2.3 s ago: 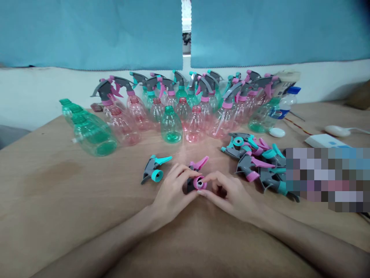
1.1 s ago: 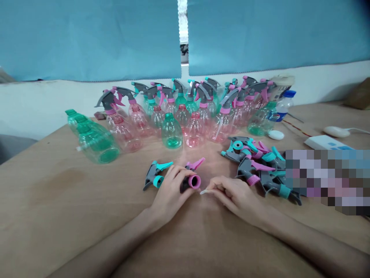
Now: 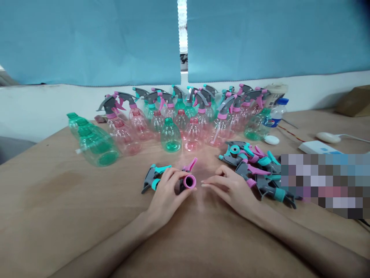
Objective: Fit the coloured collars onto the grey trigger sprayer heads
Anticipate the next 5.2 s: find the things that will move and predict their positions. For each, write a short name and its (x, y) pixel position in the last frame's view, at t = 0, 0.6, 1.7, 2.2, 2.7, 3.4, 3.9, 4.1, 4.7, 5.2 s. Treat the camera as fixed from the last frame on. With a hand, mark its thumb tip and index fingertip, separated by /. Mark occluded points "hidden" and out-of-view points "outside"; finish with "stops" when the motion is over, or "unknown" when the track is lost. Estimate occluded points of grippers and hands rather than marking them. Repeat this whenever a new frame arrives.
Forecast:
grey sprayer head with pink collar: (185, 179) (186, 181) (198, 193) (196, 195) (194, 190) (191, 191) (191, 192) (193, 193) (191, 190) (192, 190)
white ring washer: hidden (210, 177) (204, 196) (201, 201) (199, 193) (200, 192) (200, 194) (201, 195) (198, 191) (198, 192)
left hand: (192, 187)/(191, 179) (194, 188)/(192, 180) (206, 205)/(204, 192) (208, 208)/(204, 194) (206, 205)/(203, 190) (203, 199)/(203, 186) (201, 198)/(203, 187) (202, 199)/(204, 190) (204, 198)/(203, 186) (202, 199)/(202, 186)
right hand: (208, 185)/(204, 186) (210, 179)/(208, 175) (207, 194)/(200, 194) (204, 198)/(194, 197) (209, 187)/(202, 178) (208, 197)/(203, 193) (207, 197)/(201, 192) (204, 197)/(202, 195) (208, 194)/(203, 196) (205, 197)/(199, 192)

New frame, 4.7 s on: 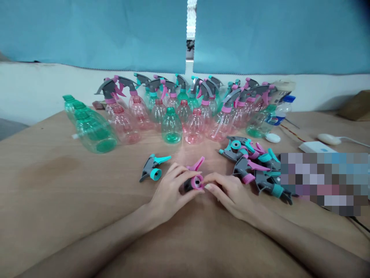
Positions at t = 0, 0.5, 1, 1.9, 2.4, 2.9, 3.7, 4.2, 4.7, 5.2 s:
grey sprayer head with pink collar: (190, 181) (191, 181) (176, 178) (143, 170) (132, 167) stops
white ring washer: (197, 182) (197, 183) (181, 180) (153, 174) (140, 171) stops
grey sprayer head with pink collar: (242, 168) (242, 168) (242, 168) (242, 168) (242, 164) (239, 165) (198, 164) (198, 167) stops
left hand: (203, 189)/(202, 177) (201, 190)/(202, 177) (184, 187)/(184, 170) (155, 168)/(159, 162) (249, 166)/(244, 154) (253, 163)/(247, 160) (206, 177)/(208, 171) (205, 175)/(206, 162) (205, 176)/(207, 165) (206, 177)/(209, 167)
right hand: (207, 185)/(202, 187) (204, 188)/(198, 183) (202, 204)/(192, 184) (200, 192)/(202, 200) (214, 194)/(214, 205) (210, 198)/(213, 211) (215, 161)/(212, 161) (210, 175)/(207, 170) (206, 179)/(202, 169) (204, 181)/(203, 171)

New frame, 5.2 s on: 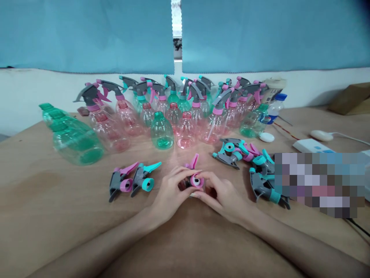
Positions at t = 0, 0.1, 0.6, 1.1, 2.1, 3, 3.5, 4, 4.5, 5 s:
right hand: (196, 193)/(195, 181) (196, 192)/(197, 182) (195, 193)/(198, 185) (194, 195)/(198, 192) (196, 191)/(203, 188) (203, 182)/(197, 181) (203, 181)/(200, 182) (204, 186)/(202, 183) (203, 188)/(202, 184) (201, 188)/(199, 186)

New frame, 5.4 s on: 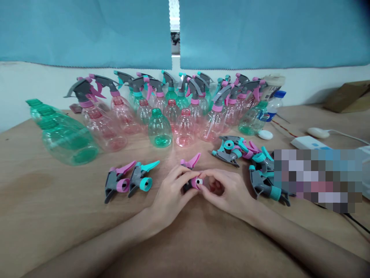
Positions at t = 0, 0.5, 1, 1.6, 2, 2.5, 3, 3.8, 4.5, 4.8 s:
grey sprayer head with pink collar: (191, 181) (190, 180) (191, 181) (189, 177) (190, 177) (138, 176) (121, 186) (129, 178) stops
white ring washer: (199, 182) (198, 182) (198, 182) (195, 179) (194, 179) (145, 173) (125, 184) (129, 179) stops
grey sprayer head with teal collar: (225, 152) (225, 152) (225, 152) (225, 152) (225, 152) (225, 152) (225, 152) (230, 151) (208, 161) (201, 169)
grey sprayer head with teal collar: hidden hidden hidden hidden hidden hidden hidden hidden (230, 147) (220, 150)
left hand: (197, 186)/(202, 177) (196, 185)/(201, 175) (201, 187)/(203, 177) (202, 185)/(201, 172) (198, 185)/(200, 174) (151, 180)/(148, 159) (130, 188)/(140, 167) (241, 155)/(239, 141) (223, 168)/(230, 155) (212, 180)/(212, 158)
right hand: (202, 186)/(199, 180) (202, 185)/(198, 181) (202, 182)/(198, 180) (208, 179)/(200, 183) (204, 187)/(194, 186) (202, 189)/(195, 179) (197, 191)/(194, 187) (206, 184)/(207, 190) (220, 166)/(214, 167) (216, 163)/(207, 154)

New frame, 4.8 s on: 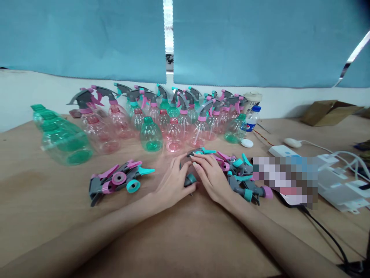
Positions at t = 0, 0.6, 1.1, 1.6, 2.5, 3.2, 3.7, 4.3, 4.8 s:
grey sprayer head with teal collar: (188, 173) (177, 184) (178, 181) (178, 181) (177, 180) (179, 181) stops
grey sprayer head with teal collar: (200, 155) (198, 159) (199, 168) (202, 165) stops
left hand: (195, 183)/(195, 162) (186, 193)/(185, 180) (184, 191)/(183, 180) (181, 189)/(184, 179) (182, 187)/(185, 177) (182, 188)/(186, 180) stops
right hand: (197, 166)/(190, 159) (197, 169)/(196, 166) (202, 176)/(200, 174) (181, 191)/(181, 179) (177, 195)/(179, 179) (177, 198)/(181, 183) (181, 193)/(183, 187) (180, 193)/(184, 188) (181, 192)/(184, 192)

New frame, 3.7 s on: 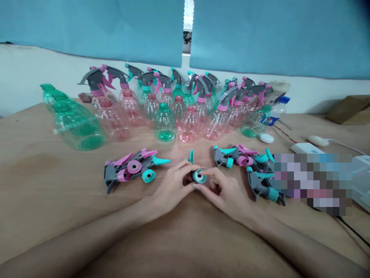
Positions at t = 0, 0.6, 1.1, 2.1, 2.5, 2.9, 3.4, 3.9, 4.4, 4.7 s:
white ring washer: (199, 176) (200, 177) (200, 175) (195, 171) (198, 175) (198, 174) (202, 179) (203, 180) (205, 183) (208, 183)
left hand: (201, 182)/(204, 175) (202, 182)/(204, 175) (202, 181)/(205, 174) (194, 178)/(196, 169) (199, 180)/(200, 173) (200, 180)/(201, 173) (204, 184)/(203, 179) (201, 185)/(203, 183) (198, 187)/(203, 186) (203, 185)/(205, 180)
right hand: (200, 185)/(201, 179) (200, 185)/(201, 180) (201, 184)/(202, 184) (197, 189)/(194, 170) (200, 182)/(201, 178) (199, 182)/(200, 173) (197, 186)/(202, 179) (196, 187)/(203, 181) (197, 188)/(208, 188) (198, 187)/(209, 187)

